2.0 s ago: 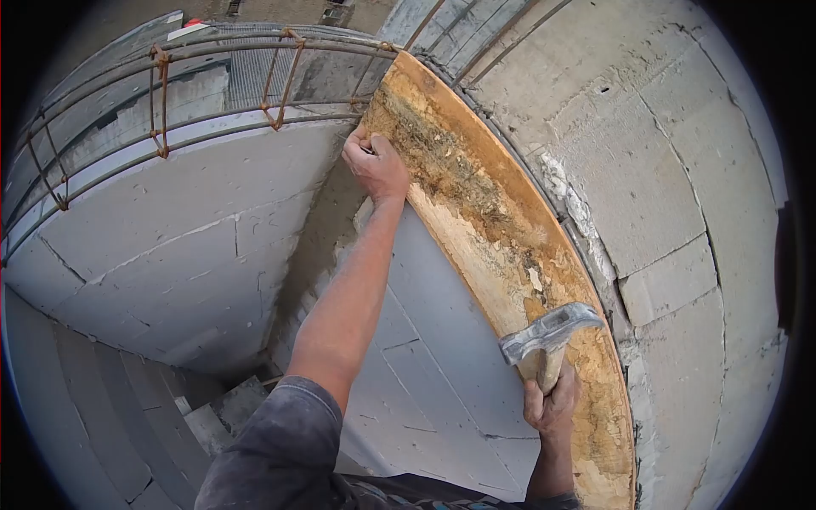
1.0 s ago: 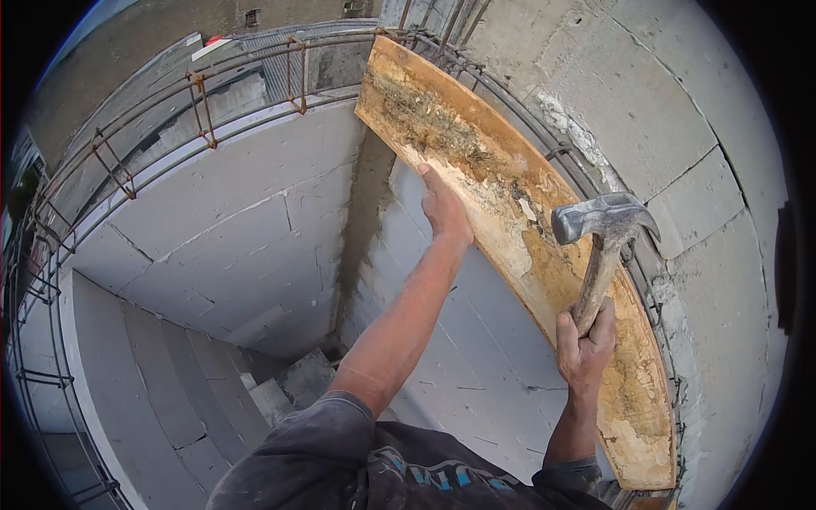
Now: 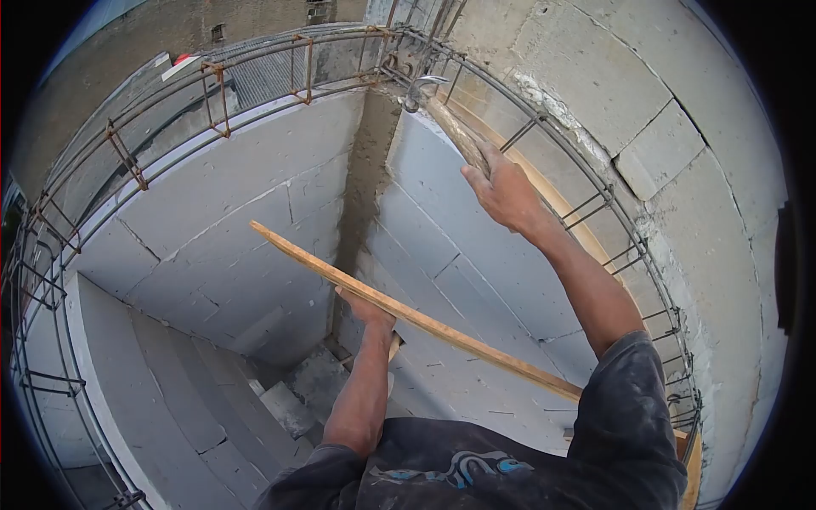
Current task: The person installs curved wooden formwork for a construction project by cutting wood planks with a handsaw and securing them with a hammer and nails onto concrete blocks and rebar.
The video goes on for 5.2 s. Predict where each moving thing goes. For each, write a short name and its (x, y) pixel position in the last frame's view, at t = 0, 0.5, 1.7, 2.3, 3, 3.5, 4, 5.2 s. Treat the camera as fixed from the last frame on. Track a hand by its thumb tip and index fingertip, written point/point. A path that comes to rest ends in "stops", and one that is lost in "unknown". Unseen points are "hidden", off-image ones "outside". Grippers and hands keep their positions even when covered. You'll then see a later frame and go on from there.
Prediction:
weathered wooden plank: (427, 324) (395, 340) (399, 350) (396, 349) (394, 353) (393, 358) (395, 356) (404, 340)
claw hammer with wooden handle: (453, 130) (410, 105) (403, 88) (387, 110) (400, 117) (372, 129) (380, 119) (382, 126)
left hand: (335, 291)/(361, 280) (333, 307)/(350, 309) (340, 312)/(349, 311) (325, 321)/(349, 319) (318, 330)/(348, 328) (319, 336)/(341, 327) (322, 331)/(342, 320) (331, 314)/(348, 305)
right hand: (469, 167)/(483, 143) (416, 141)/(433, 130) (399, 124)/(415, 119) (391, 141)/(404, 134) (392, 155)/(406, 150) (374, 163)/(385, 156) (378, 151)/(389, 146) (378, 153)/(388, 154)

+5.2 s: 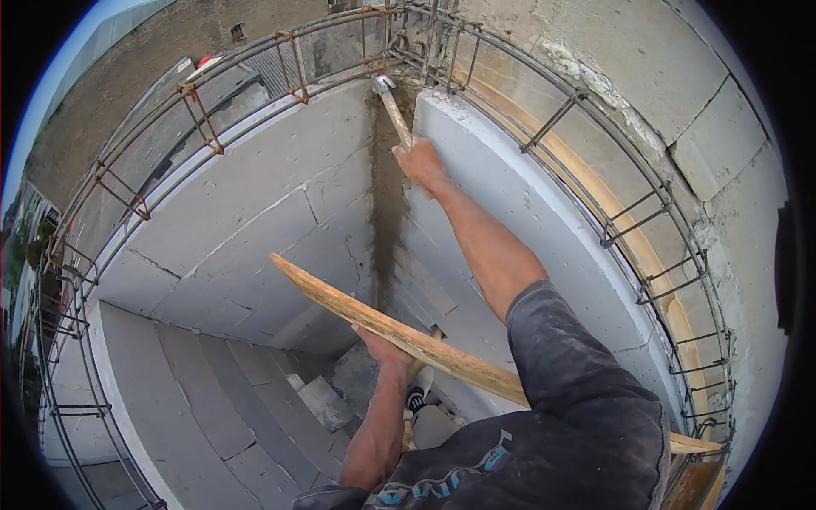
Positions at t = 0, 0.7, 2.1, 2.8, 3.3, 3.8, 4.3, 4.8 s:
weathered wooden plank: (433, 352) (492, 270) (561, 167) (564, 168) (579, 207) (565, 207) (576, 174) (555, 182)
claw hammer with wooden handle: (396, 116) (455, 40) (549, 40) (520, 56) (425, 125) (403, 97) (725, 387) hidden
steel nail: hidden hidden hidden hidden hidden hidden (433, 132) (450, 114)
left hand: (354, 327)/(375, 314) (379, 234)/(407, 219) (458, 131)/(435, 137) (466, 124)/(432, 136) (493, 141)/(459, 138) (479, 137)/(437, 136) (470, 123)/(434, 121) (473, 124)/(454, 104)
right hand: (395, 148)/(408, 146) (439, 72)/(455, 80) (561, 87)/(569, 83) (547, 86)/(571, 72) (449, 143)/(459, 130) (435, 113)/(455, 100) (699, 361)/(687, 368) (694, 363)/(683, 377)

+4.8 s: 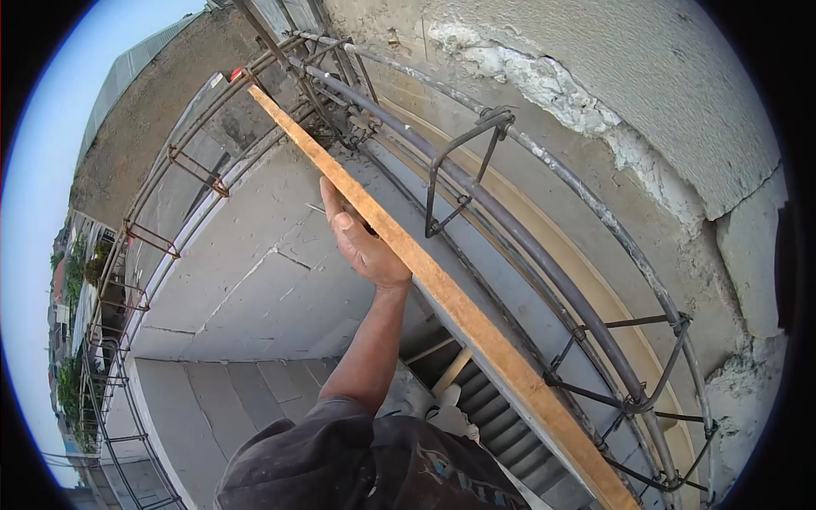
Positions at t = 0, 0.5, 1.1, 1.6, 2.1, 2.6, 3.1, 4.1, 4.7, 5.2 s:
weathered wooden plank: (453, 300) (484, 332) (522, 373) (520, 365) (497, 329) (488, 308) (491, 300) (491, 299) (495, 284) (487, 251)
claw hammer with wooden handle: hidden hidden outside hidden hidden hidden hidden hidden hidden (214, 316)
steel nail: (316, 208) (318, 209) (319, 210) (331, 245) (336, 245) (341, 245) (346, 245) hidden hidden hidden

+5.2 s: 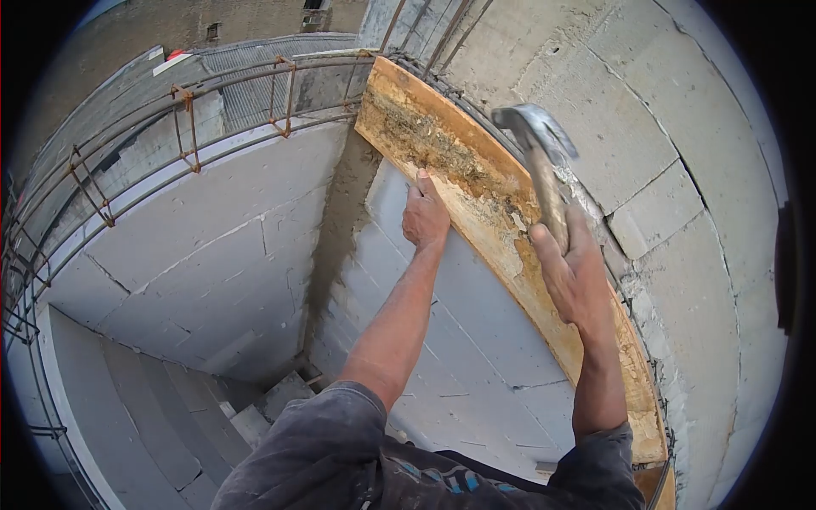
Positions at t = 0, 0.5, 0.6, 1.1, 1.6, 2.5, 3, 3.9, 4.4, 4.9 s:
weathered wooden plank: (516, 223) (545, 224) (548, 226) (540, 232) (536, 241) (541, 261) (529, 258) (536, 306) (595, 353) (624, 391)
claw hammer with wooden handle: (546, 178) (388, 103) (373, 91) (379, 127) (442, 213) (506, 334) (553, 393) (555, 355) (561, 352) (560, 348)
left hand: (424, 171)/(426, 189) (441, 186)/(420, 188) (442, 189)/(423, 192) (445, 193)/(424, 193) (441, 193)/(425, 195) (419, 176)/(420, 187) (424, 175)/(417, 189) (413, 175)/(403, 181) (583, 228)/(566, 204) (624, 373)/(649, 348)
right hand: (538, 230)/(548, 223) (401, 133)/(416, 115) (392, 128)/(408, 110) (401, 160)/(411, 130) (458, 256)/(476, 226) (494, 354)/(506, 359) (544, 385)/(545, 388) (548, 374)/(561, 370) (548, 372)/(557, 369) (545, 365)/(557, 365)

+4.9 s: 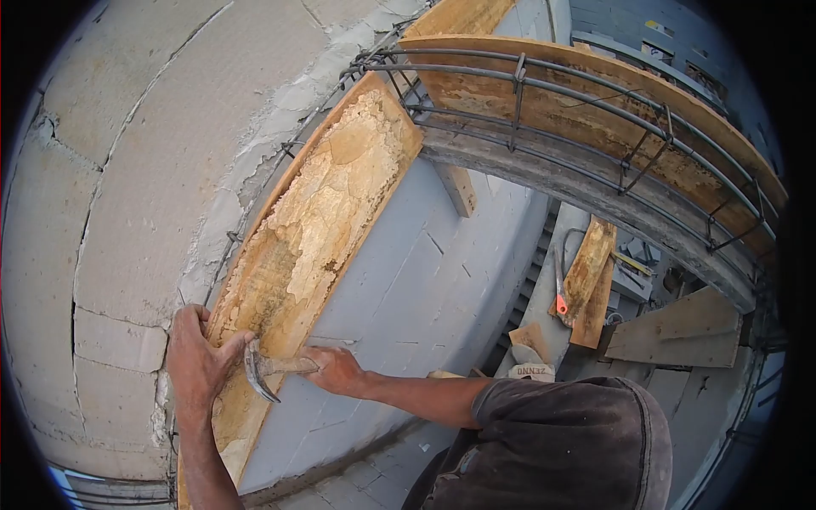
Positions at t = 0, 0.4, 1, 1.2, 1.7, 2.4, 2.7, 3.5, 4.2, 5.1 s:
weathered wooden plank: (272, 293) (276, 276) (291, 262) (293, 260) (292, 261) (291, 249) (295, 245) (294, 247) (292, 244) (231, 363)
claw hammer with wooden handle: (278, 366) (276, 371) (439, 225) (421, 221) (418, 221) (396, 196) (397, 191) (406, 188) (437, 234) (382, 197)
steel nail: hidden hidden (203, 293) (203, 292) (202, 295) (202, 295) (194, 296) (383, 269) (363, 261) hidden
left hand: (245, 338)/(203, 319) (245, 325)/(212, 325) (245, 323)/(215, 326) (245, 323)/(215, 326) (241, 324)/(215, 325) (245, 325)/(217, 325) (242, 323)/(216, 319) (390, 278)/(385, 270) (368, 271)/(379, 235) (340, 285)/(328, 282)
right hand: (302, 373)/(299, 352) (305, 373)/(300, 355) (418, 225)/(410, 249) (404, 221)/(402, 248) (396, 226)/(400, 250) (373, 213)/(375, 223) (373, 211)/(372, 224) (373, 214)/(375, 224) (397, 278)/(400, 266) (358, 236)/(364, 223)

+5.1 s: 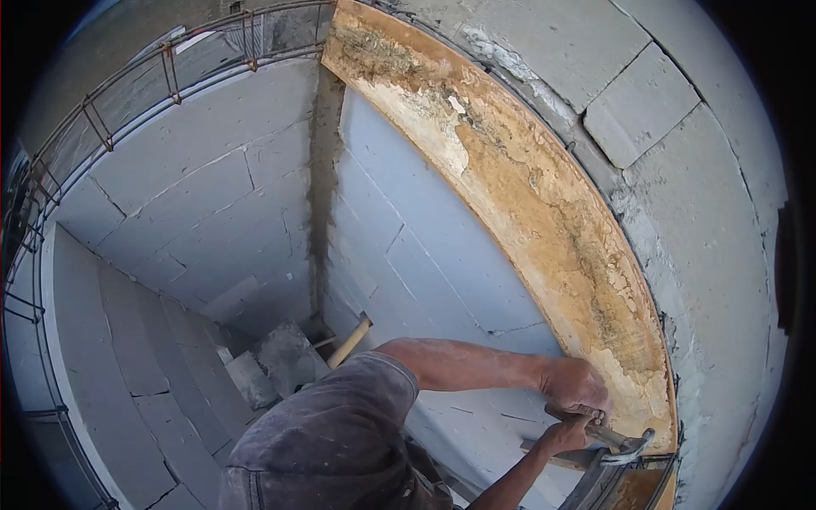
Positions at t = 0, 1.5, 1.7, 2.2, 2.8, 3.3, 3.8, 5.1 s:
weathered wooden plank: (542, 204) (489, 132) (471, 128) (496, 112) (494, 106) (461, 117) (463, 116) (452, 117)
claw hammer with wooden handle: (609, 439) (547, 122) (459, 74) (325, 66) (331, 71) (452, 31) stops
steel nail: hidden (339, 99) (343, 89) (346, 83) (348, 85) (349, 87) (349, 88) (345, 75)
left hand: (592, 409)/(604, 408) (343, 86)/(351, 85) (343, 83)/(348, 81) (357, 82)/(348, 80) (358, 82)/(351, 80) (355, 81)/(351, 88) (364, 82)/(352, 88) (378, 82)/(342, 85)
right hand: (595, 407)/(595, 408) (501, 178)/(525, 168) (437, 136)/(470, 119) (349, 100)/(379, 86) (355, 103)/(386, 93) (466, 66)/(497, 70) stops

